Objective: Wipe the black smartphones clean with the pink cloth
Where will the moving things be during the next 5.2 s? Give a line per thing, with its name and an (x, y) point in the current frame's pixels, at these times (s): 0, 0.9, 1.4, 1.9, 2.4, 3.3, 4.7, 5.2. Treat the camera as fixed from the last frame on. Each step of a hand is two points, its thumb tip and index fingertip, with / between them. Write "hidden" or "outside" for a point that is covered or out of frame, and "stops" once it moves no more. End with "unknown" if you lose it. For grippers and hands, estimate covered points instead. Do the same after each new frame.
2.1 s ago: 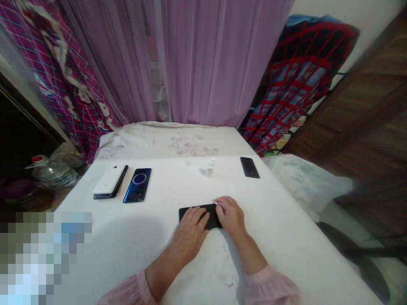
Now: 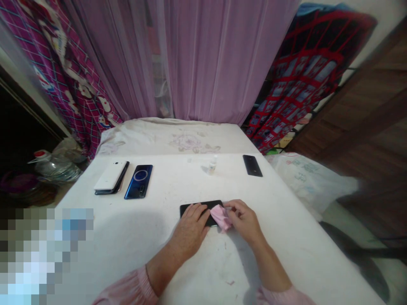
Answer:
pink cloth: (221, 217) (223, 219) (232, 241) (222, 222) (224, 222) (215, 208) (216, 205) (220, 209)
right hand: (227, 209)/(223, 208) (230, 215)/(225, 207) (242, 226)/(240, 232) (226, 207)/(223, 207) (230, 219)/(222, 208) (220, 214)/(209, 204) (217, 214)/(213, 202) (220, 214)/(217, 204)

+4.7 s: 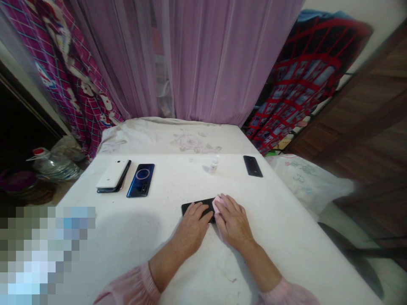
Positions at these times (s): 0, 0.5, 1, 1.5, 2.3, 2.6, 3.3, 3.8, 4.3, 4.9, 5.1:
pink cloth: (218, 204) (222, 209) (223, 211) (221, 207) (218, 203) (218, 203) (216, 203) (217, 203) (219, 208) (215, 198) (215, 197)
left hand: (207, 222)/(213, 214) (207, 222)/(213, 214) (207, 222)/(213, 214) (207, 222)/(214, 214) (207, 222)/(213, 214) (206, 222)/(213, 214) (207, 222)/(213, 214) (207, 222)/(213, 213) (207, 222)/(214, 214) (203, 221)/(205, 204) (204, 221)/(201, 201)
right hand: (219, 213)/(214, 202) (222, 214)/(219, 204) (224, 214)/(220, 203) (221, 207)/(218, 202) (220, 208)/(215, 203) (220, 205)/(215, 205) (218, 207)/(213, 202) (217, 208)/(211, 203) (221, 215)/(214, 209) (218, 203)/(211, 198) (218, 203)/(211, 198)

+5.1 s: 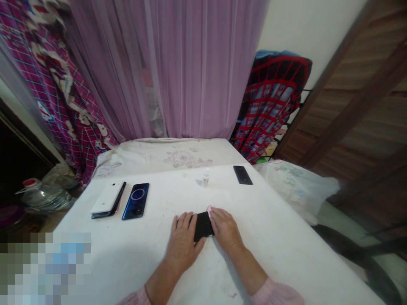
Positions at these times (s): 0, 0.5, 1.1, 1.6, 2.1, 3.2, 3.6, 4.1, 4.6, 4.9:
pink cloth: (210, 210) (215, 219) (219, 226) (218, 220) (215, 212) (211, 229) (223, 226) (222, 225) (211, 207) (217, 214)
right hand: (213, 216)/(206, 212) (218, 222)/(210, 218) (221, 235)/(216, 227) (221, 228)/(215, 222) (218, 214)/(211, 212) (212, 236)/(206, 232) (224, 233)/(218, 229) (224, 233)/(219, 230) (212, 209)/(209, 209) (217, 219)/(212, 217)

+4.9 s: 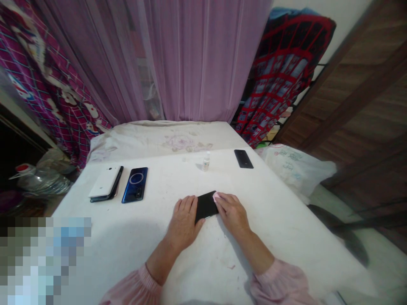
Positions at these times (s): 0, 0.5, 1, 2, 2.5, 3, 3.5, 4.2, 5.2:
pink cloth: (216, 197) (211, 191) (199, 194) (205, 194) (209, 193) (216, 192) (222, 201) (218, 202) (227, 198)
left hand: (202, 217)/(198, 198) (202, 217)/(197, 198) (196, 217)/(186, 196) (197, 218)/(187, 197) (197, 217)/(188, 197) (198, 217)/(189, 196) (198, 217)/(188, 196) (198, 219)/(188, 197) (220, 191)/(221, 192)
right hand: (217, 201)/(212, 199) (212, 191)/(208, 191) (201, 195)/(198, 196) (206, 195)/(204, 195) (210, 194)/(208, 194) (217, 191)/(216, 192) (226, 190)/(221, 186) (223, 205)/(218, 203) (237, 197)/(232, 193)

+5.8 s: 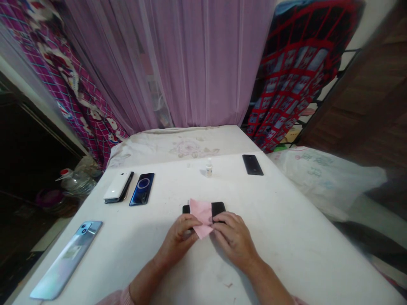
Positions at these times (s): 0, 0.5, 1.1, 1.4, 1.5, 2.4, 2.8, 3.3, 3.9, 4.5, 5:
pink cloth: (202, 218) (198, 221) (200, 220) (203, 221) (203, 221) (212, 215) (214, 217) (217, 216) (215, 208) (216, 208) (216, 204)
left hand: (199, 233)/(201, 227) (188, 231)/(190, 230) (192, 234)/(197, 226) (192, 222)/(193, 223) (193, 218)/(193, 218) (200, 221)/(201, 217) (208, 228)/(207, 226) (194, 218)/(198, 217) (187, 214)/(192, 208) (187, 215)/(192, 208) (200, 232)/(195, 206)
right hand: (218, 229)/(211, 228) (207, 220)/(200, 219) (212, 229)/(207, 226) (213, 219)/(210, 222) (213, 215)/(211, 218) (208, 232)/(200, 218) (217, 222)/(213, 219) (218, 213)/(212, 215) (218, 211)/(213, 205) (218, 209)/(215, 209) (217, 205)/(213, 204)

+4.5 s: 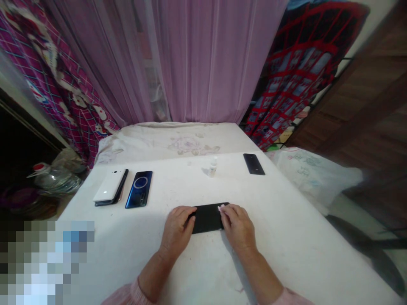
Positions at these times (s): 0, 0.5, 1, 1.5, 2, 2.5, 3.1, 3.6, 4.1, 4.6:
left hand: (191, 216)/(196, 209) (204, 233)/(199, 206) (204, 233)/(200, 207) (203, 232)/(200, 207) (201, 231)/(200, 206) (199, 230)/(199, 206) (200, 229)/(203, 210) (200, 232)/(216, 222) (201, 233)/(204, 211) (202, 234)/(204, 211)

